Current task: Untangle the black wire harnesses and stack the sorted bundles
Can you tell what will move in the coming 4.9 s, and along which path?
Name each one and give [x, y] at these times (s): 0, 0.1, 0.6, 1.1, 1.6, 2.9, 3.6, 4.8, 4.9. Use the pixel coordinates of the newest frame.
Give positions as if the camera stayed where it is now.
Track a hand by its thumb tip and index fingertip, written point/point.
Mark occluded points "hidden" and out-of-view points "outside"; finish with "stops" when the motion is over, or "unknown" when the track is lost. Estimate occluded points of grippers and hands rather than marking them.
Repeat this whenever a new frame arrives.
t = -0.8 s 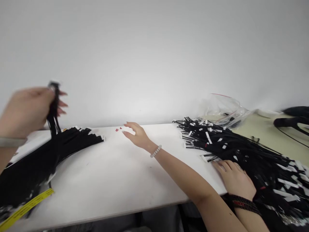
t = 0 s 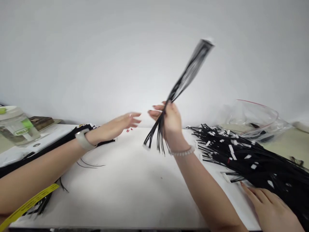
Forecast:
black wire harness with white connectors: [172, 95] [188, 97] [162, 135] [152, 149] [152, 152] [159, 155] [158, 155] [157, 140] [157, 140]
left hand: [136, 116]/[143, 116] [125, 123]/[132, 127] [137, 139]/[140, 145] [139, 144]/[142, 142] [137, 146]/[137, 149] [140, 152]/[145, 145] [141, 151]/[144, 147] [142, 154]/[137, 161] [139, 152]/[134, 160]
right hand: [169, 100]/[159, 102] [186, 95]/[176, 95] [161, 136]/[165, 141] [144, 146]/[150, 151] [146, 145]/[154, 150] [148, 147]/[150, 154] [152, 147]/[150, 150] [183, 117]/[181, 118] [184, 121]/[182, 122]

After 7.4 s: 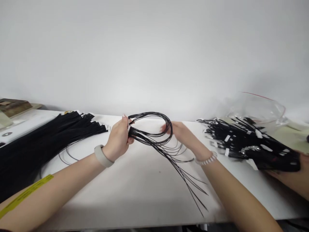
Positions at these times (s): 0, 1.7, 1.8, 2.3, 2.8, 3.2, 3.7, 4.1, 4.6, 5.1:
black wire harness with white connectors: [157, 137] [167, 158] [167, 159] [166, 163] [165, 164] [164, 164] [165, 165] [163, 168] [164, 157] [166, 162]
left hand: [128, 114]/[133, 124] [143, 138]/[146, 149] [143, 138]/[146, 149] [144, 139]/[147, 153] [144, 140]/[147, 154] [144, 141]/[147, 155] [144, 142]/[146, 156] [148, 145]/[147, 159] [143, 141]/[143, 150] [144, 141]/[146, 151]
right hand: [163, 123]/[159, 131] [177, 139]/[175, 138] [196, 120]/[195, 115] [163, 147]/[163, 149] [163, 148]/[162, 151] [163, 150]/[161, 152] [162, 148]/[161, 152] [155, 152]/[161, 158] [176, 167]/[187, 166] [157, 162]/[157, 169]

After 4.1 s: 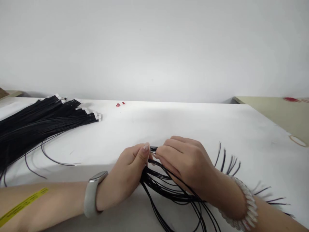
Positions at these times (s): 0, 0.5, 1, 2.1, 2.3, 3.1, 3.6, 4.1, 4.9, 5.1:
black wire harness with white connectors: [174, 186] [175, 164] [179, 172] [174, 177] [173, 177] [172, 181] [176, 175] [178, 173] [178, 178] [178, 173]
left hand: [150, 146]/[149, 165] [142, 138]/[144, 151] [144, 139]/[149, 152] [146, 141]/[151, 155] [146, 141]/[151, 155] [150, 145]/[153, 160] [148, 140]/[151, 152] [143, 138]/[148, 148] [147, 141]/[149, 154] [146, 141]/[148, 154]
right hand: [161, 158]/[170, 167] [194, 177]/[212, 176] [164, 172]/[164, 180] [169, 149]/[170, 156] [170, 150]/[172, 156] [165, 151]/[169, 159] [172, 153]/[182, 138] [167, 170]/[174, 183] [173, 164]/[177, 173] [221, 118]/[217, 112]

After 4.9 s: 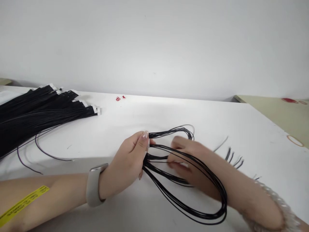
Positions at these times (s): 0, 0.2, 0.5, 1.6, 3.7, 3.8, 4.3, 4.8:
black wire harness with white connectors: [182, 173] [183, 168] [185, 172] [177, 177] [183, 179] [184, 177] [183, 163] [182, 156]
left hand: [150, 134]/[152, 148] [149, 135]/[151, 148] [149, 136]/[152, 151] [151, 134]/[152, 151] [150, 135]/[153, 152] [150, 133]/[154, 152] [145, 129]/[148, 143] [147, 130]/[148, 144]
right hand: [176, 159]/[180, 168] [228, 112]/[224, 106] [225, 111]/[226, 95] [174, 148]/[173, 152] unknown

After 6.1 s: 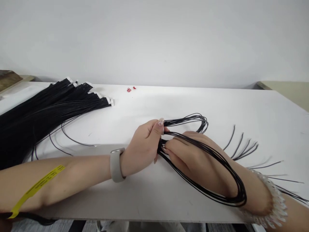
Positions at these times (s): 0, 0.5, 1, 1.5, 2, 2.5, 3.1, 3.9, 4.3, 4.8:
black wire harness with white connectors: [196, 151] [197, 154] [200, 157] [192, 161] [191, 162] [193, 164] [191, 168] [191, 171] [193, 170] [193, 141]
left hand: [165, 121]/[165, 136] [163, 118]/[164, 134] [163, 122]/[164, 137] [164, 123]/[165, 140] [165, 123]/[166, 140] [168, 128]/[168, 143] [170, 128]/[162, 149] [170, 130]/[162, 150] [172, 130]/[164, 150] [159, 112]/[161, 130]
right hand: [178, 152]/[182, 162] [200, 135]/[208, 141] unknown

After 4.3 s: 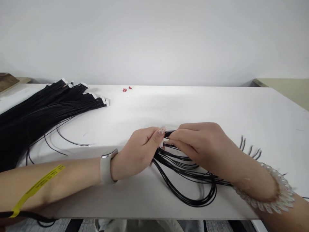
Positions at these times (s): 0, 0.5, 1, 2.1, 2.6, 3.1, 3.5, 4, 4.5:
black wire harness with white connectors: [186, 169] [186, 140] [187, 146] [189, 147] [194, 157] [190, 159] [190, 160] [189, 168] [184, 142]
left hand: [165, 129]/[158, 150] [152, 112]/[155, 129] [150, 117]/[155, 130] [153, 118]/[157, 133] [155, 122]/[158, 137] [158, 122]/[159, 141] [160, 122]/[158, 143] [163, 126]/[161, 147] [152, 116]/[155, 129]
right hand: [177, 139]/[184, 146] [192, 143]/[215, 153] [188, 148]/[194, 155] [186, 139]/[191, 145] [256, 95]/[245, 70] [184, 137]/[180, 138] [183, 139]/[179, 138] [176, 139]/[176, 139] [189, 151]/[208, 159]

